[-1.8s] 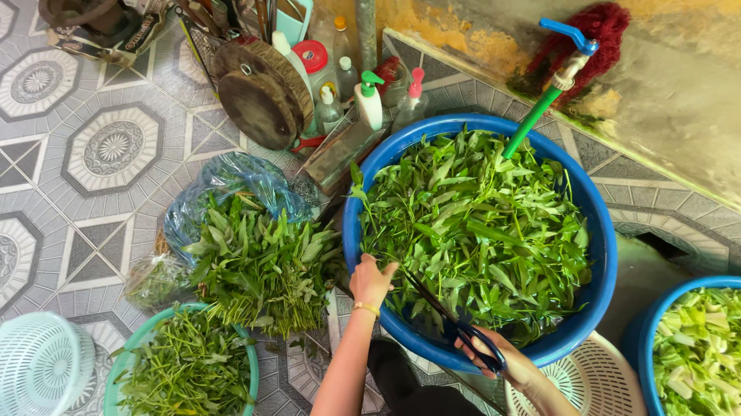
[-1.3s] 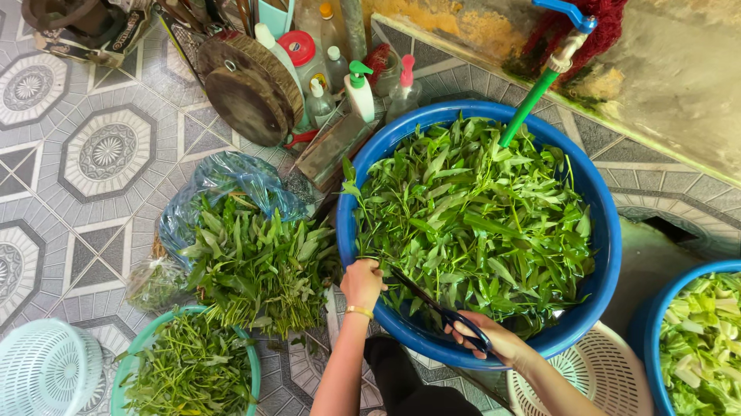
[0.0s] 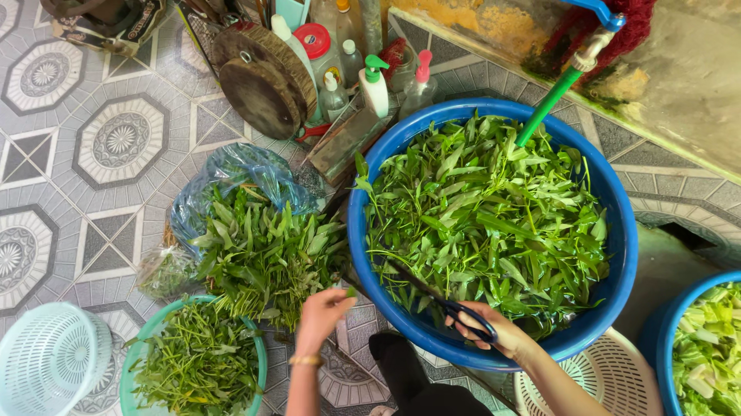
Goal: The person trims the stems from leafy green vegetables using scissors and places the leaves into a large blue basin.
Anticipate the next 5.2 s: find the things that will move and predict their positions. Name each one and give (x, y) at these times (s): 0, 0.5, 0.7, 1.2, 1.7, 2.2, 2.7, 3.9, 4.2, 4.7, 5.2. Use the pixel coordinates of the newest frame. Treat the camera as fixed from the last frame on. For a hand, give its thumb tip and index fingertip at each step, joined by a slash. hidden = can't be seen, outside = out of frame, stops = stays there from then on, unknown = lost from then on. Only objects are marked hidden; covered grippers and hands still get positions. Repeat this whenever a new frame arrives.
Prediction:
scissors with dark blue handles: (446, 305) (427, 295) (417, 272) (444, 275) (453, 283) (426, 305) (418, 322) (459, 317) (459, 316) (468, 311) (469, 308)
leafy green sprig: hidden hidden hidden hidden (293, 264) (322, 268) (336, 252) (414, 231) (412, 235) (389, 266) (211, 303)
left hand: (353, 302)/(348, 296) (226, 347)/(189, 347) (233, 323)/(226, 319) (250, 298)/(246, 294) (288, 308)/(295, 304) (320, 319)/(320, 313) (308, 311)/(307, 302) (372, 284)/(369, 273) (375, 286)/(372, 274) (372, 283)/(369, 273) (208, 327)/(201, 319)
right hand: (459, 314)/(451, 324) (440, 306)/(435, 317) (426, 277)/(423, 290) (459, 285)/(449, 299) (475, 292)/(454, 308) (438, 319)/(433, 329) (426, 353)/(424, 331) (461, 359)/(467, 329) (461, 354)/(467, 326) (474, 333)/(475, 319) (475, 327)/(472, 322)

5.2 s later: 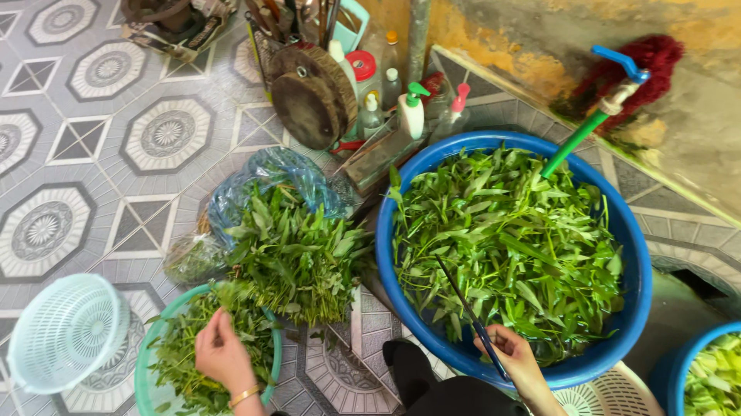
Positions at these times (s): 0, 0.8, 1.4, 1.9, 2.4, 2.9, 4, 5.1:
scissors with dark blue handles: (477, 326) (451, 276) (444, 281) (444, 286) (480, 303) (499, 280) (519, 321) (511, 332)
left hand: (226, 318)/(220, 309) (410, 226)/(417, 220) (421, 228)/(424, 228) (382, 241)/(382, 237) (238, 321)/(192, 305) (446, 216)/(447, 202) (499, 237)/(498, 238) (471, 239)/(473, 235)
right hand: (482, 344)/(480, 340) (472, 278)/(447, 299) (478, 284)/(434, 300) (467, 293)/(435, 311) (480, 317)/(473, 314) (486, 289)/(504, 299) (508, 336)/(522, 346) (508, 352)/(511, 355)

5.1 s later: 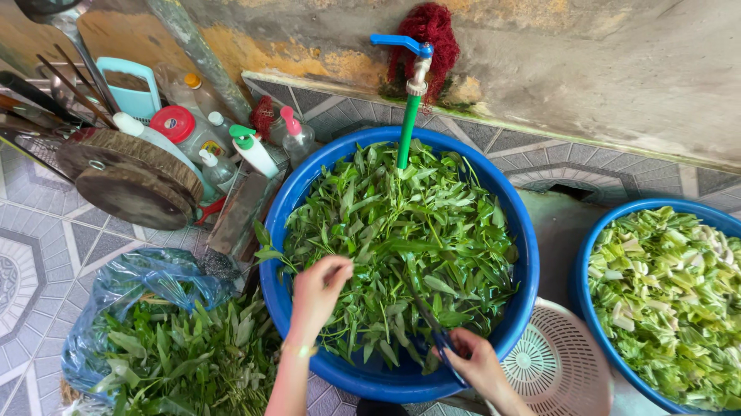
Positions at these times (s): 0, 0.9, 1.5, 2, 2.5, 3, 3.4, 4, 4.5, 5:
scissors with dark blue handles: (434, 327) (454, 327) (486, 340) (468, 324) (520, 349) (520, 349) (511, 350) (498, 319) (536, 350) (534, 352)
small green stem pieces: hidden hidden hidden (423, 266) (431, 275) (438, 283) (443, 289) (437, 291) (452, 298) (456, 292)
left hand: (351, 269)/(351, 263) outside (425, 275)/(426, 278) (435, 273)/(435, 271) (452, 289)/(454, 290) (449, 284)/(441, 290) (452, 290)/(446, 292) (440, 292)/(438, 294) (452, 302)/(456, 295) (463, 299)/(458, 298)
right hand: (438, 350)/(442, 349) (463, 350)/(461, 345) (496, 379)/(511, 351) (471, 356)/(490, 337) (523, 371)/(527, 365) (522, 374)/(528, 368) (519, 388)/(535, 360) (502, 339)/(518, 314) (542, 375)/(553, 362) (543, 381)/(552, 369)

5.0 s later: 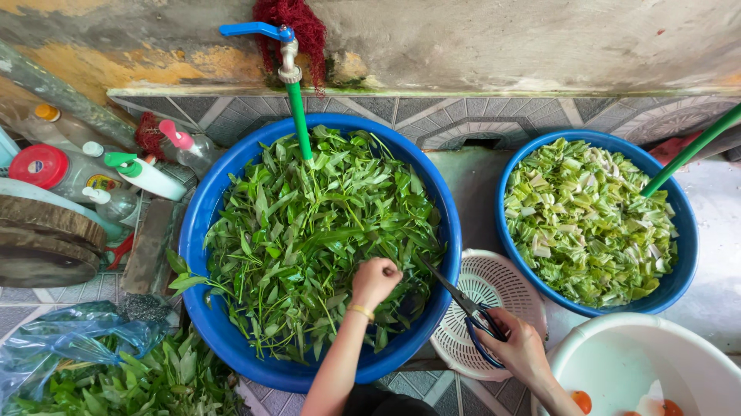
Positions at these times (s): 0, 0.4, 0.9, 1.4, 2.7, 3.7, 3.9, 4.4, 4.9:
scissors with dark blue handles: (469, 307) (434, 308) (418, 306) (332, 336) (331, 322) (107, 395) (124, 385) (93, 386) outside
small green stem pieces: (391, 270) (370, 265) (313, 290) outside hidden hidden hidden hidden hidden
left hand: (399, 275)/(395, 275) (380, 264)/(376, 263) (316, 285)/(314, 284) outside outside outside outside (127, 404)/(102, 411) (171, 351)/(114, 356)
right hand: (480, 333)/(487, 319) (449, 339)/(456, 303) (425, 329)/(433, 309) (346, 350)/(347, 338) (338, 334)/(336, 320) outside/(143, 389) (147, 410)/(146, 382) (117, 412)/(126, 389) outside

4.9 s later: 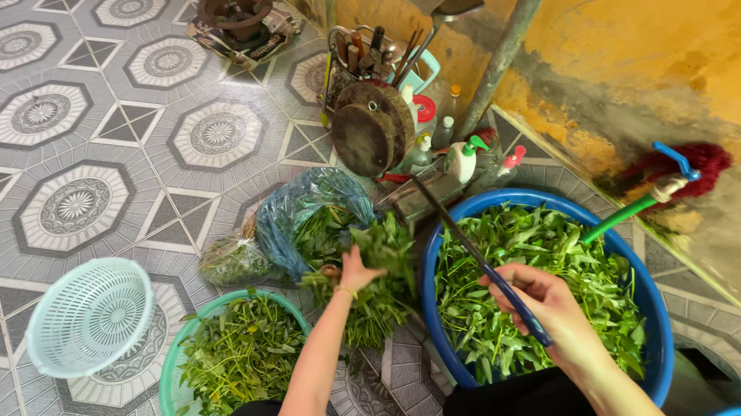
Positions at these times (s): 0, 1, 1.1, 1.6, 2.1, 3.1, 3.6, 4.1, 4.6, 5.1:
scissors with dark blue handles: (486, 268) (481, 274) (479, 273) (470, 273) (468, 280) (487, 294) (495, 301) (476, 291) (385, 325) (303, 343)
small tied bunch of leafy greens: (322, 231) (322, 231) (322, 231) (328, 251) (323, 242) stops
leafy green sprig: hidden hidden hidden hidden hidden hidden hidden hidden (287, 277) (239, 315)
left hand: (388, 272)/(356, 242) (302, 274)/(314, 256) (316, 279)/(329, 257) (312, 265)/(311, 259) (285, 271)/(272, 260) (321, 255)/(319, 258) (307, 288)/(300, 293) (354, 287)/(345, 266) (254, 318)/(252, 310) (192, 366)/(194, 356)
right hand: (503, 288)/(487, 282) (495, 291)/(483, 288) (494, 291)/(481, 288) (483, 292)/(473, 287) (481, 296)/(471, 292) (501, 314)/(491, 315) (511, 324)/(496, 322) (488, 314)/(481, 315) (401, 367)/(411, 316) (329, 370)/(338, 334)

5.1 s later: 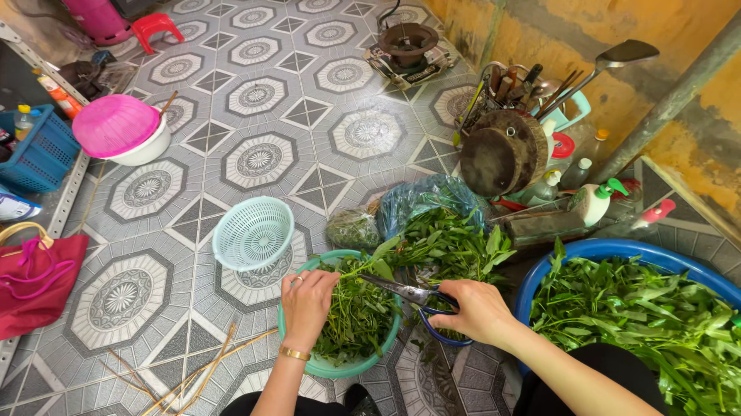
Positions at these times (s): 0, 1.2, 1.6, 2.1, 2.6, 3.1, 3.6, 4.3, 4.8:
scissors with dark blue handles: (417, 296) (387, 300) (432, 319) (606, 352) (672, 385) (740, 382) outside (575, 390) (570, 408)
leafy green sprig: (373, 259) (304, 273) (380, 247) (559, 248) (641, 269) (564, 279) hidden hidden hidden
leafy green sprig: hidden hidden hidden hidden hidden hidden hidden (462, 304) (504, 309)
left hand: (333, 283)/(336, 277) (276, 302)/(276, 300) (353, 277)/(350, 273) (521, 268)/(516, 263) (606, 291)/(599, 284) (554, 280)/(552, 273) (401, 296)/(396, 276) (452, 311)/(451, 305) (472, 321)/(479, 314)
right hand: (433, 323)/(446, 299) (388, 312)/(398, 316) (428, 341)/(439, 331) (599, 384)/(613, 381) outside outside/(732, 410) outside (576, 407)/(573, 400) outside/(581, 415)

